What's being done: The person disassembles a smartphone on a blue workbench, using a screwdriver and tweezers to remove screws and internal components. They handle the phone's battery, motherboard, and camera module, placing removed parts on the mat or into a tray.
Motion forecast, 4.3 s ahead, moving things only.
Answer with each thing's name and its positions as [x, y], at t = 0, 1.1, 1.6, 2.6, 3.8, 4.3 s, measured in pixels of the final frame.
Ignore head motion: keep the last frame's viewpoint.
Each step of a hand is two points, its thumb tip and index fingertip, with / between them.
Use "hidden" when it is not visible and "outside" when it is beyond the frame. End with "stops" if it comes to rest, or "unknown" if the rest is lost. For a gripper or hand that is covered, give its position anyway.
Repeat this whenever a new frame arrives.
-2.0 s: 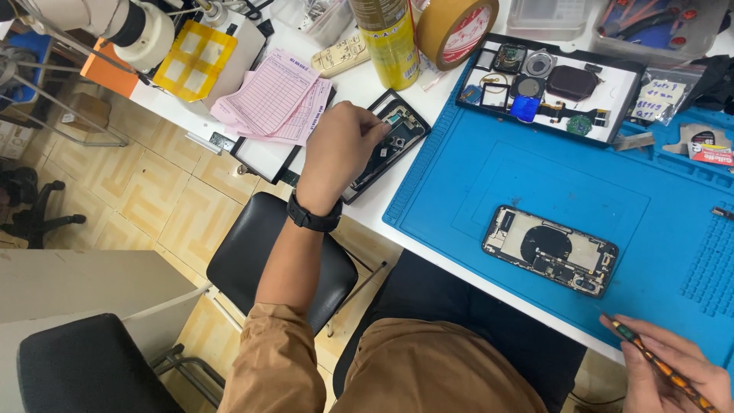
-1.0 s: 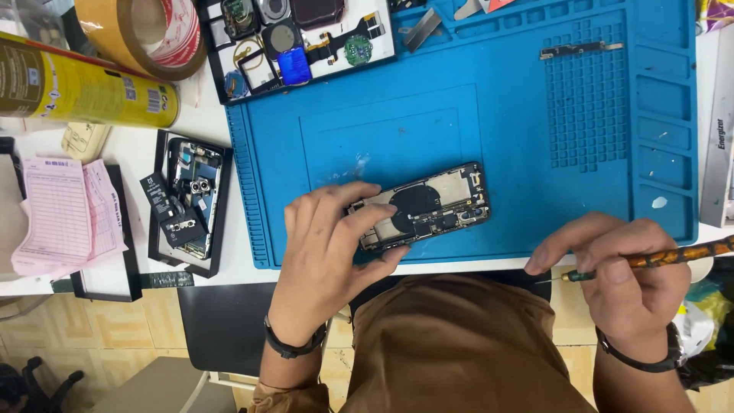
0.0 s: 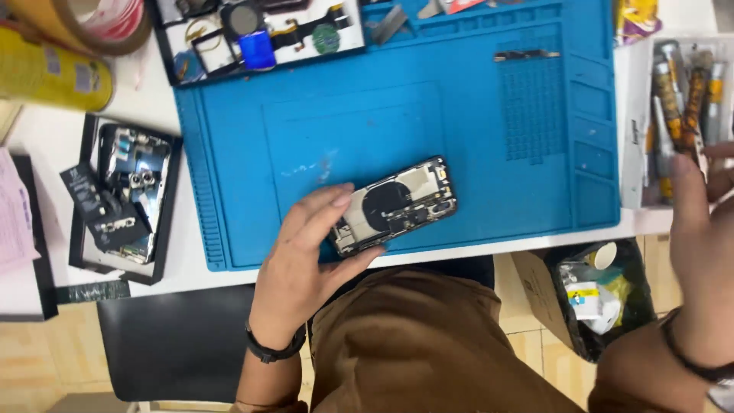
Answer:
opened smartphone chassis: [392, 206] [401, 204] [402, 205] [401, 204] [403, 203] [408, 202]
left hand: [374, 251]/[346, 194] [369, 234]/[340, 196] [368, 235]/[338, 197] [367, 237]/[338, 199] [362, 237]/[336, 200] [365, 232]/[333, 198]
right hand: [677, 162]/[695, 169] [426, 200]/[422, 198] [426, 200]/[426, 197] [423, 201]/[419, 197] [415, 202]/[413, 196] [408, 215]/[413, 202]

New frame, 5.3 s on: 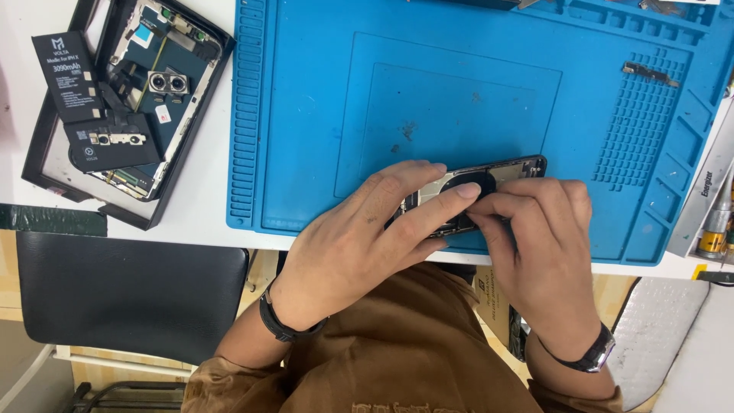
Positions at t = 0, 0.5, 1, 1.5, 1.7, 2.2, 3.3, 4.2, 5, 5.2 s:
opened smartphone chassis: [473, 197] [471, 197] [484, 202] [520, 215] [556, 223] [546, 258] [552, 202] [561, 192] [521, 176] [498, 169]
left hand: [450, 227]/[463, 190] [445, 225]/[463, 187] [465, 241]/[465, 185] [475, 253]/[502, 209] [511, 277]/[524, 273] [555, 315]/[531, 336] [492, 244]/[516, 164] [497, 192]/[495, 185] [469, 226]/[471, 156] [462, 212]/[466, 149]
right hand: [477, 208]/[480, 204] [480, 211]/[484, 209] [631, 216]/[646, 207] [584, 234]/[584, 207] [563, 270]/[566, 216] [550, 297]/[550, 237] [567, 177]/[517, 151] [587, 160]/[584, 129] [514, 206]/[521, 202] [472, 206]/[470, 202]

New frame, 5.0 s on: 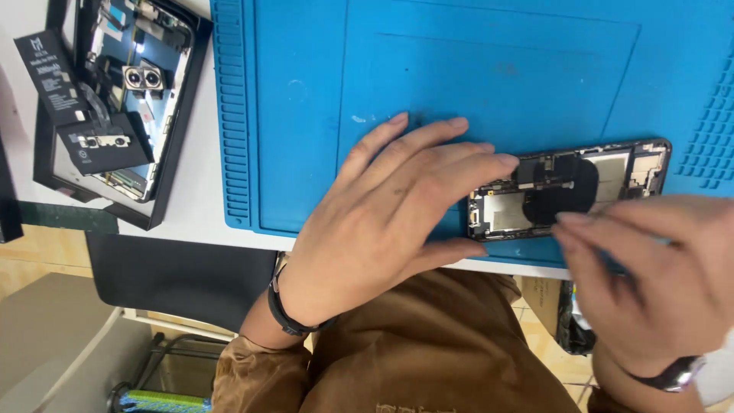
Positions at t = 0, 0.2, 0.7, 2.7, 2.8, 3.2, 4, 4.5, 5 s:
opened smartphone chassis: [568, 189] [527, 177] [471, 159] [626, 225] [629, 227] [621, 216] [603, 208] [599, 235] [668, 373]
left hand: [495, 244]/[496, 165] [489, 224]/[489, 157] [467, 191]/[469, 148] [509, 265]/[533, 169] [513, 266]/[536, 173] [511, 260]/[533, 173] [503, 248]/[526, 173] [492, 281]/[519, 199] [554, 391]/[572, 291]
right hand: [560, 217]/[570, 212] [503, 214]/[501, 210] [495, 206]/[493, 211] unknown

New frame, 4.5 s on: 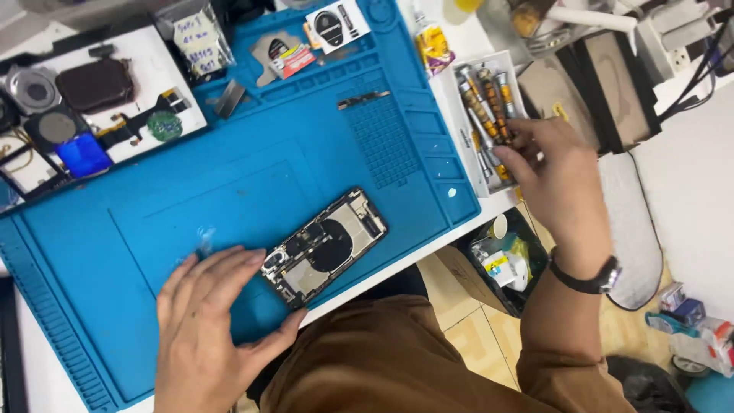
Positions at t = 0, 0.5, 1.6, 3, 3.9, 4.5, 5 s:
opened smartphone chassis: [323, 247] [297, 309] [336, 335] [291, 346] outside outside outside
orange and black screwdriver with green collar: [495, 109] [485, 206] [445, 281] [456, 260] outside outside outside
left hand: [299, 314]/[259, 256] [312, 359]/[228, 300] [406, 371]/[405, 365] [290, 373]/[203, 309] outside outside outside
right hand: [512, 143]/[516, 122] [483, 197]/[463, 181] [411, 311]/[410, 296] [409, 260]/[394, 246] outside outside outside

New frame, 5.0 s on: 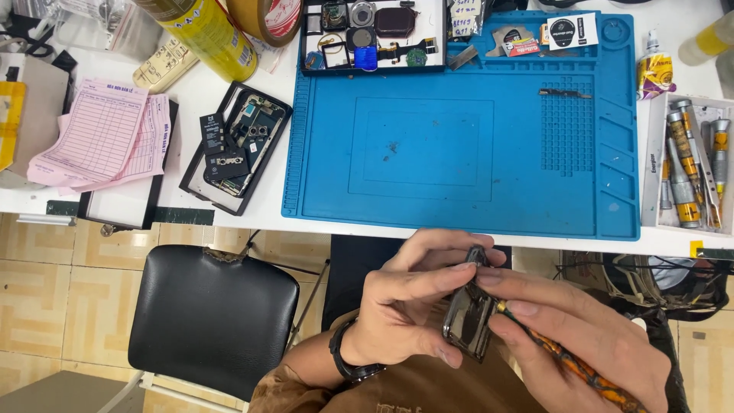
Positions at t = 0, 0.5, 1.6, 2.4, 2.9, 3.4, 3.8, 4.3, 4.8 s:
opened smartphone chassis: [470, 310] [471, 315] [466, 315] [452, 312] [451, 300] [454, 286] [455, 283] [454, 275] [449, 271]
orange and black screwdriver with green collar: [570, 361] [626, 323] [641, 323] [632, 326] [618, 306] [549, 323] [546, 319] [532, 312] [532, 303]
left hand: [452, 357]/[466, 270] [445, 357]/[469, 281] [423, 320]/[460, 263] [400, 279]/[452, 246] [402, 262]/[433, 235] [403, 256]/[425, 222] [406, 253]/[428, 217] [407, 246]/[427, 214] [400, 241]/[421, 210]
right hand: [495, 323]/[500, 302] [513, 302]/[530, 282] [547, 305]/[551, 288] [545, 311]/[551, 294] [618, 300]/[594, 248] [478, 310]/[513, 282] [478, 299]/[507, 281] [470, 293]/[503, 281] [472, 291]/[503, 268]

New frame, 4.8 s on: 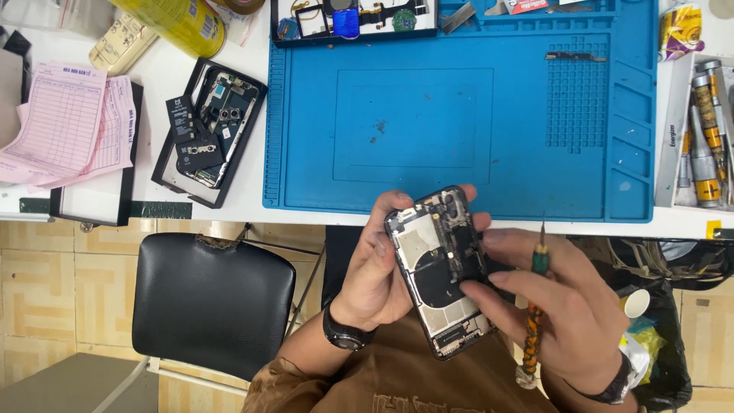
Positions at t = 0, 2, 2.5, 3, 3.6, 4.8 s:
opened smartphone chassis: [443, 272] [414, 158] stops
orange and black screwdriver with green collar: [534, 315] [697, 71] hidden hidden hidden hidden
worn yellow screwdriver with silver cap: [708, 112] hidden hidden [533, 33] outside [453, 2]
left hand: [385, 244]/[410, 207] [433, 209]/[403, 134] [421, 193]/[405, 150] [417, 191]/[407, 151] [422, 194]/[412, 154] [424, 187]/[414, 155]

